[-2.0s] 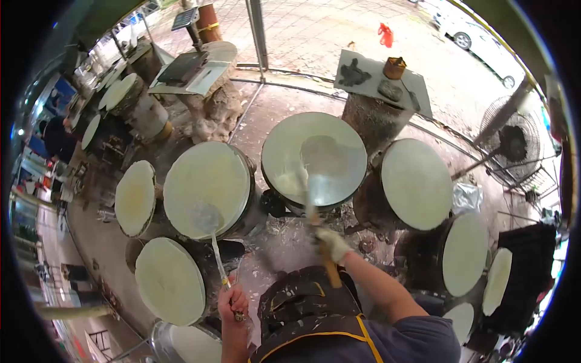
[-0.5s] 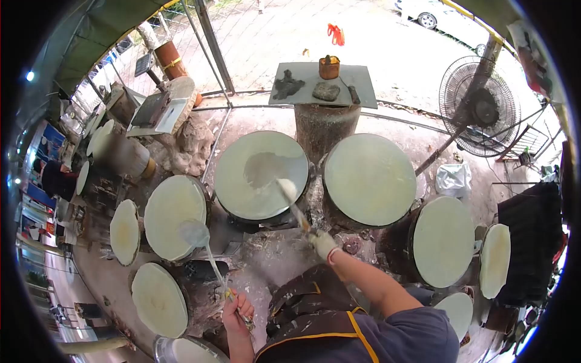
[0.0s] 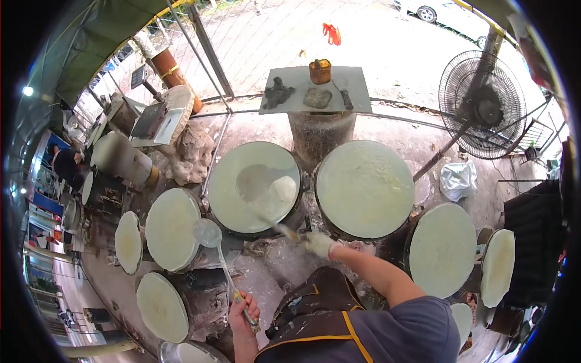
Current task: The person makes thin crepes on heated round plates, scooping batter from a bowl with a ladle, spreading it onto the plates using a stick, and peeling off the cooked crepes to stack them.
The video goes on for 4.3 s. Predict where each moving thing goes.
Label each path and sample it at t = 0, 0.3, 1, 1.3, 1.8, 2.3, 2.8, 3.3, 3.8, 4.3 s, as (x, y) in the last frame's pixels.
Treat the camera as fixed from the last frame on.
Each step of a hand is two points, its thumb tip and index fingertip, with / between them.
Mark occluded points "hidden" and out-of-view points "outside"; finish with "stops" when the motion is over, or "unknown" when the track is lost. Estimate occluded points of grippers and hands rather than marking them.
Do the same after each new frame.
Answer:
long-handled metal ladle: (224, 265) (214, 259) (199, 256) (198, 258) (206, 255) (225, 259) (229, 257) (230, 230) (217, 228) (232, 198)
flat spreading stick with wooden handle: (286, 231) (296, 189) (294, 203) (282, 217) (282, 184) (267, 197) (271, 185) (290, 222) (271, 229) (273, 209)
left hand: (242, 301)/(242, 295) (230, 296)/(230, 290) (209, 291)/(210, 286) (208, 290)/(208, 285) (216, 285)/(215, 281) (234, 287)/(234, 283) (239, 277)/(239, 280) (248, 249)/(247, 251) (230, 252)/(230, 253) (244, 219)/(241, 219)
right hand: (304, 242)/(306, 239) (306, 205)/(309, 203) (297, 221)/(301, 213) (281, 228)/(284, 221) (286, 196)/(289, 190) (282, 199)/(280, 195) (286, 195)/(285, 193) (293, 238)/(292, 238) (276, 232)/(274, 226) (285, 227)/(283, 224)

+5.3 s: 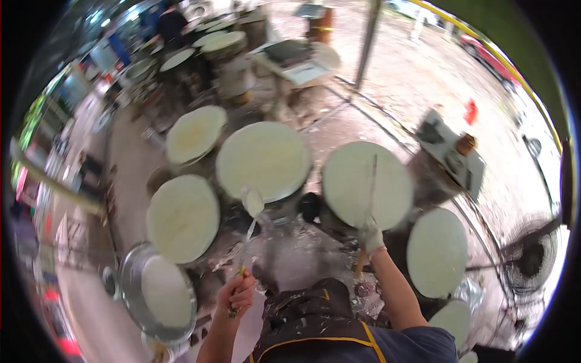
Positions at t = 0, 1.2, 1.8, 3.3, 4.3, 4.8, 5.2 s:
long-handled metal ladle: (249, 236) (149, 270) (168, 235) (142, 271) (172, 333) (140, 313) (166, 305)
flat spreading stick with wooden handle: (370, 209) (256, 140) (295, 140) (168, 145) (176, 302) (141, 295) (165, 297)
thin round crepe: (182, 219) (216, 168) (259, 162) (185, 126) (194, 135) stops
left hand: (238, 275)/(246, 273) (152, 279)/(153, 283) (169, 250)/(171, 249) (148, 278)/(149, 280) (183, 343)/(182, 344) (150, 322)/(152, 324) (174, 310)/(175, 312)
right hand: (367, 214)/(365, 214) (246, 155)/(248, 157) (296, 156)/(302, 161) (185, 137)/(185, 137) (175, 296)/(181, 293) (145, 295)/(149, 295) (167, 296)/(170, 297)

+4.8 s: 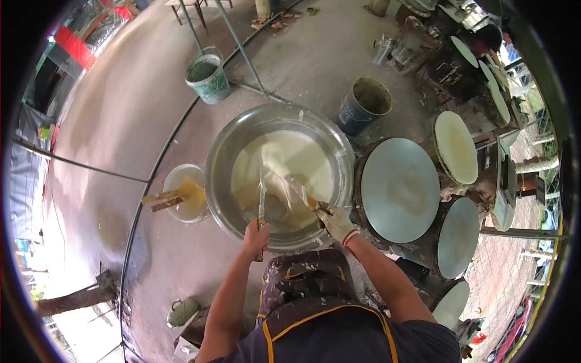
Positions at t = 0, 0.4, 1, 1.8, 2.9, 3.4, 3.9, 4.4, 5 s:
long-handled metal ladle: (262, 198) (277, 202) (255, 113) (473, 285) (479, 230) (477, 216) (472, 219) (471, 203) (461, 217)
flat spreading stick with wooden handle: (307, 199) (302, 208) (344, 168) (437, 300) (465, 258) (469, 259) (472, 242) (473, 256) (469, 249)
left hand: (268, 226)/(266, 228) (280, 217)/(279, 219) (266, 190)/(259, 192) (462, 296)/(459, 296) (466, 232)/(468, 228) (461, 218)/(470, 210) (454, 216)/(465, 212) (454, 223)/(456, 214) (450, 241)/(448, 240)
right hand: (319, 212)/(317, 211) (310, 215)/(308, 217) (360, 202)/(344, 199) (433, 318)/(434, 309) (459, 266)/(459, 265) (464, 263)/(463, 262) (467, 255)/(465, 252) (469, 263)/(466, 259) (469, 263)/(465, 258)

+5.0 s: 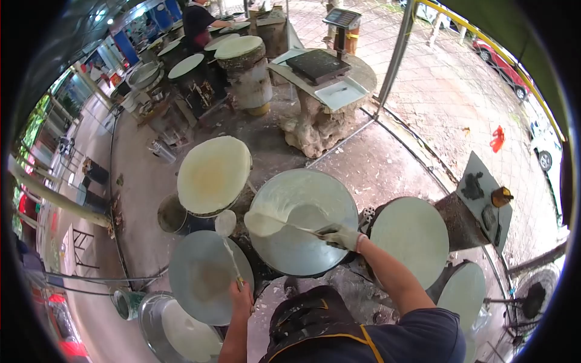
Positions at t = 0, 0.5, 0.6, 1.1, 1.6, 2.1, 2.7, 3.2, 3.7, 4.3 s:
long-handled metal ladle: (231, 254) (267, 281) (272, 285) (283, 290) (244, 284) (164, 311) (184, 330) (239, 344) (269, 335) (251, 319)
flat spreading stick with wooden handle: (304, 230) (353, 216) (334, 204) (316, 245) (321, 270) (257, 286) (297, 282) (331, 279) (352, 256) (333, 251)
left hand: (247, 283)/(247, 283) (276, 315)/(270, 311) (282, 324)/(277, 319) (291, 326)/(286, 321) (251, 326)/(248, 322) (181, 343)/(183, 338) (198, 358)/(198, 352) outside outside/(282, 359) (258, 350)/(259, 342)
right hand: (324, 237)/(318, 235) (357, 221)/(354, 222) (343, 208)/(339, 206) (333, 245)/(329, 245) (327, 296)/(325, 290) (253, 296)/(258, 293) (289, 298)/(293, 294) (338, 294)/(339, 291) (360, 273)/(361, 268) (339, 272)/(339, 264)

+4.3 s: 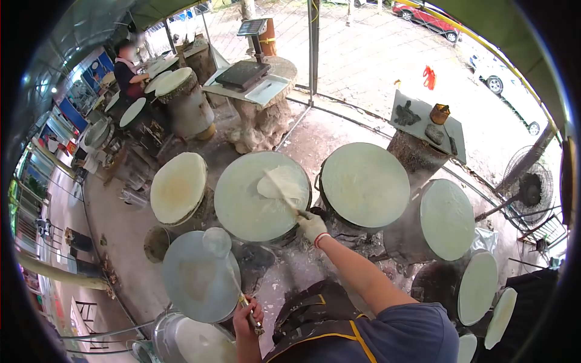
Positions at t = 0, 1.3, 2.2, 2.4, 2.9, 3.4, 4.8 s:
long-handled metal ladle: (231, 274) (252, 244) (219, 275) (182, 272) (190, 270) (168, 276) (166, 327)
flat spreading stick with wooden handle: (289, 201) (307, 206) (300, 203) (268, 226) (229, 271) (212, 267) (197, 259)
left hand: (249, 306)/(248, 298) (271, 263)/(268, 264) (233, 302)/(236, 298) (211, 301)/(211, 298) (201, 293)/(197, 288) (181, 301)/(173, 295) (186, 344)/(179, 340)
right hand: (301, 217)/(300, 213) (311, 226)/(308, 227) (307, 213)/(304, 210) (281, 239)/(278, 233) (238, 284)/(239, 275) (222, 280)/(225, 276) (208, 270)/(209, 267)

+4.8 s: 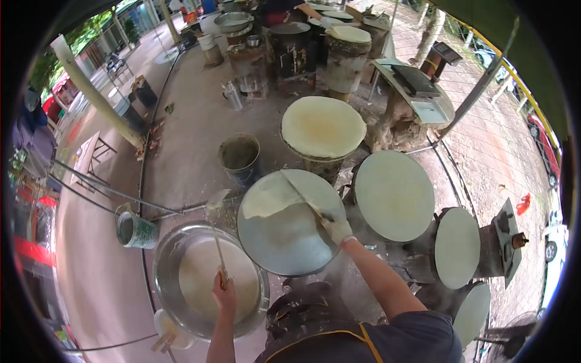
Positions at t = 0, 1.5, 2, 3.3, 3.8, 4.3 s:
long-handled metal ladle: (219, 247) (234, 326) (203, 333) (223, 347) (279, 341) (275, 328)
flat spreading stick with wooden handle: (311, 206) (327, 229) (263, 295) (301, 287) (340, 263) (349, 237)
left hand: (229, 279)/(222, 269) (258, 342)/(252, 335) (215, 354)/(215, 347) outside/(235, 361) outside/(292, 357) (286, 353)/(286, 345)
right hand: (317, 224)/(315, 220) (331, 230)/(328, 229) (264, 299)/(261, 296) (300, 305)/(302, 304) (347, 280)/(346, 279) (353, 245)/(354, 242)

